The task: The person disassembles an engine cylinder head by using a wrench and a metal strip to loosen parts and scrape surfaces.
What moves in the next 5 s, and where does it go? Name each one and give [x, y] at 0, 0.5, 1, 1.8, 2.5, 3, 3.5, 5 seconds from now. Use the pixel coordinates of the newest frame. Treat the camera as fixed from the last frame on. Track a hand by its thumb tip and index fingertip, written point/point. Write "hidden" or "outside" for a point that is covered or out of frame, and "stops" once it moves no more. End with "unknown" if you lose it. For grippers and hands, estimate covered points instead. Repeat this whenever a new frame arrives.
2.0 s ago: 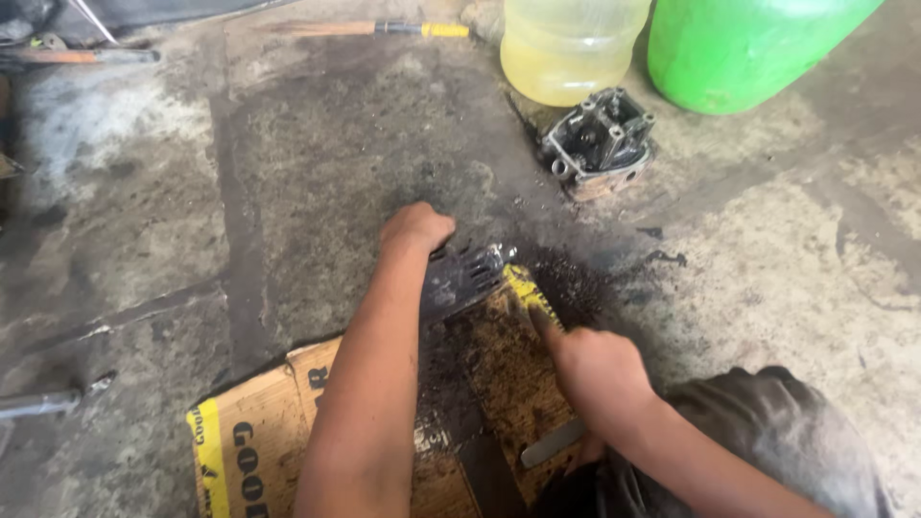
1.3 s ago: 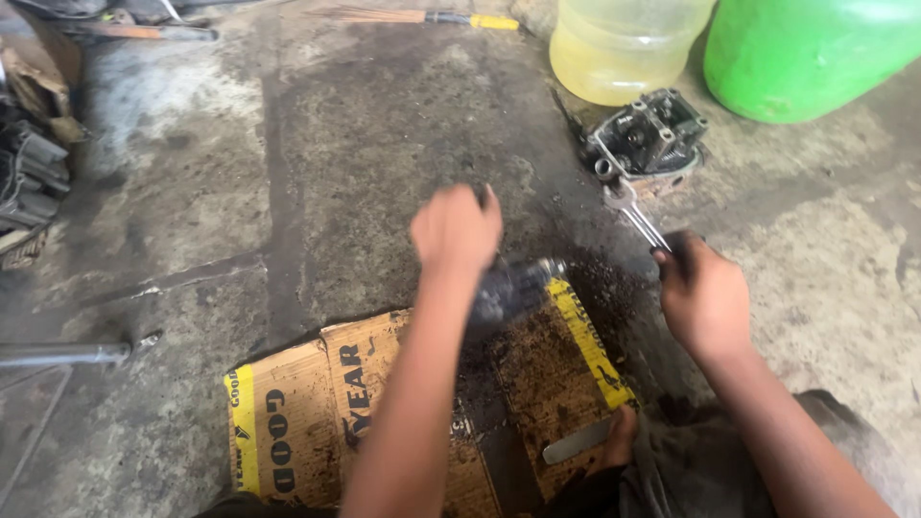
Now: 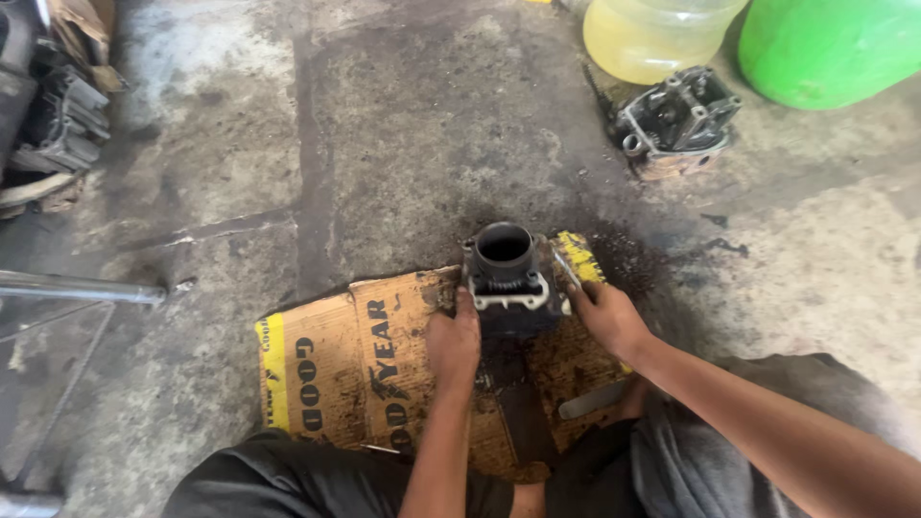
black finned engine cylinder: [508, 281] [551, 279] [542, 287] [536, 287] [532, 290] [535, 289] [534, 292] [536, 285]
silver open-ended wrench: [573, 279] [622, 287] [625, 284] [592, 322] [580, 322] [735, 247] [577, 328] [593, 341]
left hand: [470, 298]/[477, 333] [524, 250]/[462, 245] [522, 257]/[471, 240] [525, 261]/[478, 221] [527, 258]/[476, 226] [521, 256]/[467, 228] [528, 259]/[476, 226] [528, 254]/[473, 227]
right hand: [569, 292]/[576, 306] [620, 294]/[611, 317] [634, 294]/[648, 286] [618, 357]/[600, 317] [605, 359]/[579, 292] [682, 340]/[658, 326] [608, 378]/[582, 307] [613, 375]/[596, 317]

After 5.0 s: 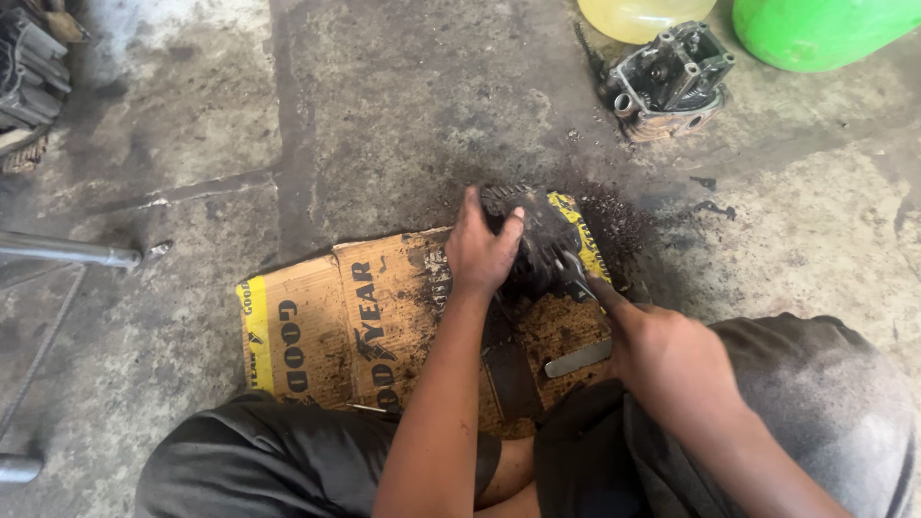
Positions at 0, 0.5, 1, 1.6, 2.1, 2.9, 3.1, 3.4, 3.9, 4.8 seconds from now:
black finned engine cylinder: [530, 240] [531, 241] [534, 222] [554, 232] stops
silver open-ended wrench: [590, 292] [581, 258] [588, 260] [652, 244] [677, 223] [632, 203] [606, 246] [751, 228] [587, 260] [652, 213]
left hand: [523, 208]/[465, 181] [522, 210]/[472, 186] [514, 186]/[461, 169] [538, 192]/[492, 168] [534, 189]/[488, 169] stops
right hand: [609, 324]/[593, 267] [632, 338]/[600, 261] [614, 319]/[592, 257] [662, 265]/[667, 253] [687, 250]/[689, 215] [663, 281]/[650, 243] [644, 305]/[649, 229] [666, 282]/[666, 227] [672, 303]/[650, 253] [654, 282]/[652, 220]

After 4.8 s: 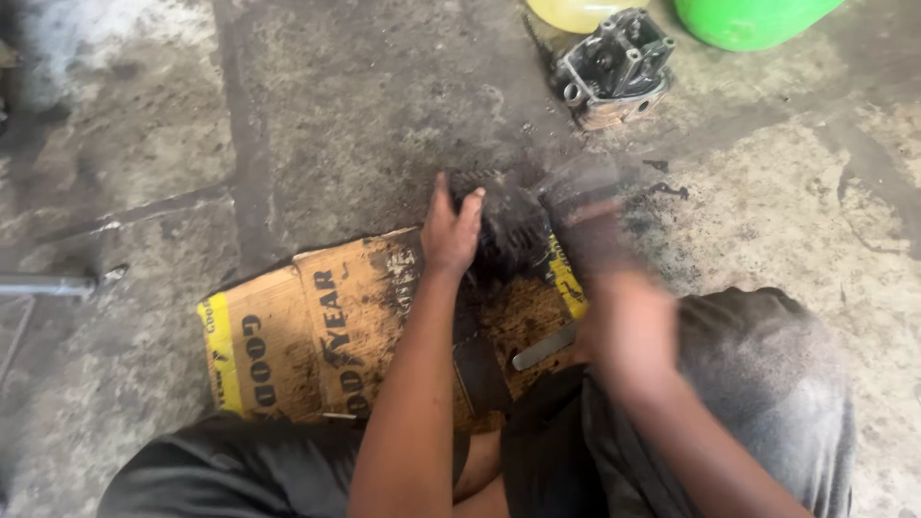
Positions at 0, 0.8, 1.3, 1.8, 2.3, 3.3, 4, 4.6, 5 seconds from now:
black finned engine cylinder: [501, 227] [508, 231] [504, 229] [506, 227] [504, 233] [500, 238] [464, 257] stops
silver open-ended wrench: [587, 209] [550, 240] [614, 223] [555, 263] [599, 204] [551, 236] [561, 236] [563, 242] [528, 294]
left hand: [479, 192]/[435, 175] [490, 180]/[444, 164] [483, 197]/[439, 181] [486, 194]/[441, 176] [481, 198]/[439, 181] [474, 201]/[439, 184] [411, 240]/[389, 221] [417, 233]/[407, 211] [415, 231]/[413, 209]
right hand: [594, 277]/[587, 216] [582, 285]/[568, 237] [607, 278]/[599, 242] [582, 298]/[573, 261] [603, 303]/[595, 290] [584, 299]/[573, 259] [578, 258]/[583, 241] [582, 264]/[591, 250] [556, 309]/[554, 291]

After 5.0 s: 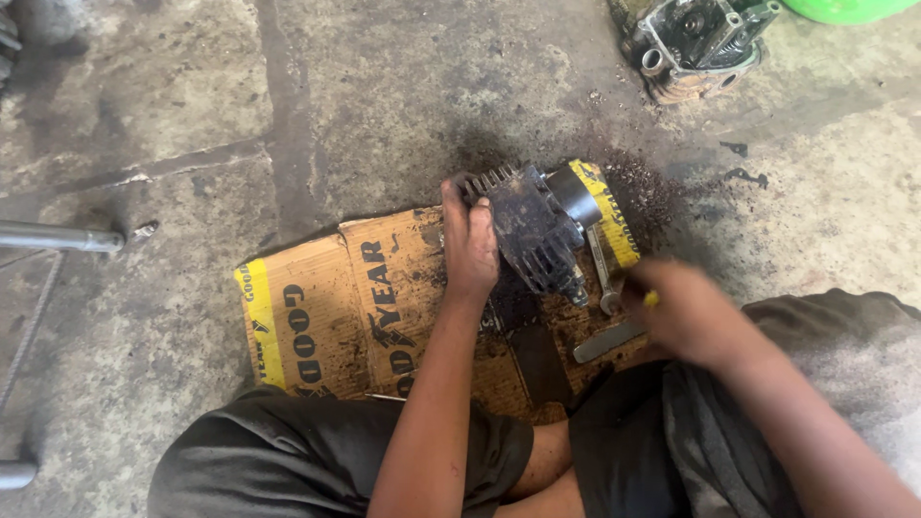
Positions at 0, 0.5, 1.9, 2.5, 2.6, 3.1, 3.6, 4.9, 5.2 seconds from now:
black finned engine cylinder: [531, 227] [532, 226] [573, 213] [571, 208] [576, 210] [570, 223] [572, 203] [583, 206] [582, 208]
flat metal strip: [610, 340] hidden [681, 347] [679, 319] [678, 315] [677, 296] [649, 265] [645, 248] [632, 239]
left hand: [478, 201]/[473, 176] [479, 206]/[470, 185] [541, 175]/[509, 161] [550, 173]/[519, 160] [557, 173]/[526, 160] [548, 165]/[490, 147] [548, 151]/[510, 132] [564, 155]/[512, 139] [562, 154]/[522, 141]
right hand: [628, 292]/[623, 272] [593, 341]/[579, 326] [695, 376]/[670, 313] [645, 278]/[623, 234] [638, 272]/[629, 244] [704, 314]/[690, 288] [644, 278]/[645, 255] [648, 245]/[653, 252] [637, 241]/[645, 243]

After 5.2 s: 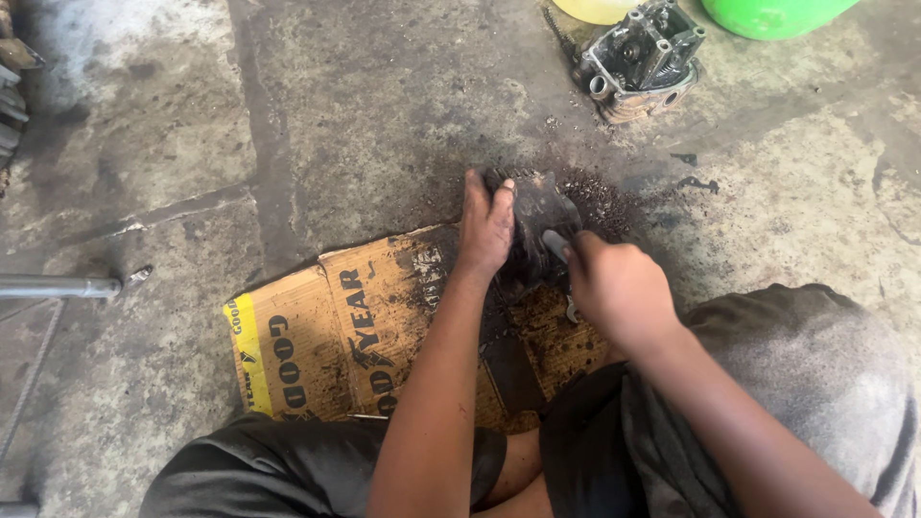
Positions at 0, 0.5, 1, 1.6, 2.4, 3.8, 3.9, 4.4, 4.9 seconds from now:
black finned engine cylinder: [534, 226] [539, 218] [537, 223] [536, 224] [532, 230] [518, 236] [523, 236] [536, 235] [557, 227]
flat metal strip: [564, 252] [562, 255] [572, 248] [562, 255] [601, 252] [597, 228] [599, 225] [598, 253] [577, 293]
left hand: [506, 179]/[476, 168] [508, 179]/[463, 171] [512, 180]/[470, 174] [504, 182]/[477, 174] [504, 186]/[494, 179] [477, 190]/[474, 171] [476, 190]/[473, 174] [531, 172]/[514, 158] [510, 160]/[496, 151]
right hand: [572, 253]/[582, 255] [561, 259]/[570, 271] [580, 253]/[591, 246] [563, 256]/[573, 268] [609, 256]/[617, 260] [611, 231]/[613, 247] [611, 230]/[616, 249] [602, 276]/[594, 229] [609, 325]/[601, 288]

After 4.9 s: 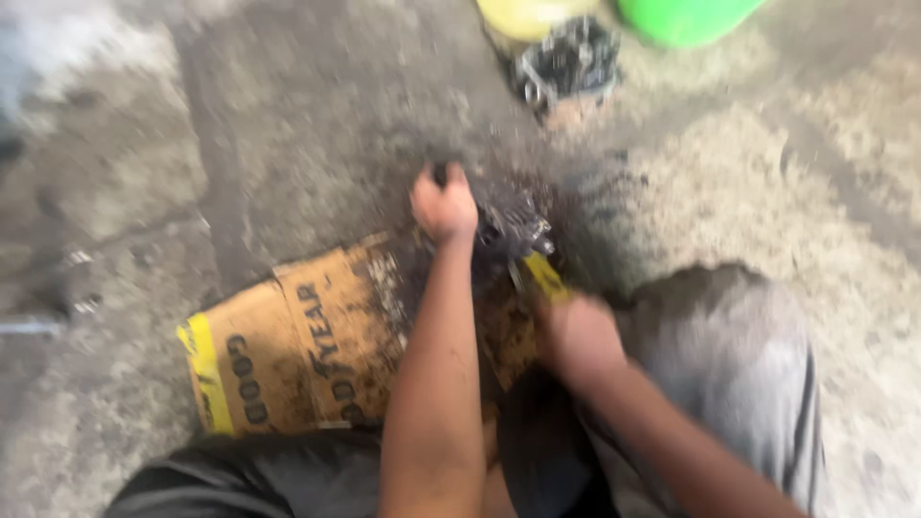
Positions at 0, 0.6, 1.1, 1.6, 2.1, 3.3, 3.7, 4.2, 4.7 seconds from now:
flat metal strip: [521, 281] hidden hidden hidden [601, 181] [601, 175] hidden hidden hidden
left hand: [453, 164]/[441, 157] [443, 171]/[430, 164] [441, 174]/[419, 159] [448, 166]/[424, 150] [443, 169]/[425, 154] [446, 170]/[425, 153] [449, 165]/[428, 151] [443, 177]/[424, 160] [447, 174]/[422, 158]
right hand: [551, 307]/[541, 274] [563, 238]/[556, 208] [564, 247]/[562, 220] [554, 251]/[551, 238] [590, 207]/[594, 194] [582, 224]/[581, 211] [566, 240]/[568, 224] [565, 227]/[568, 201] [547, 239]/[552, 220]

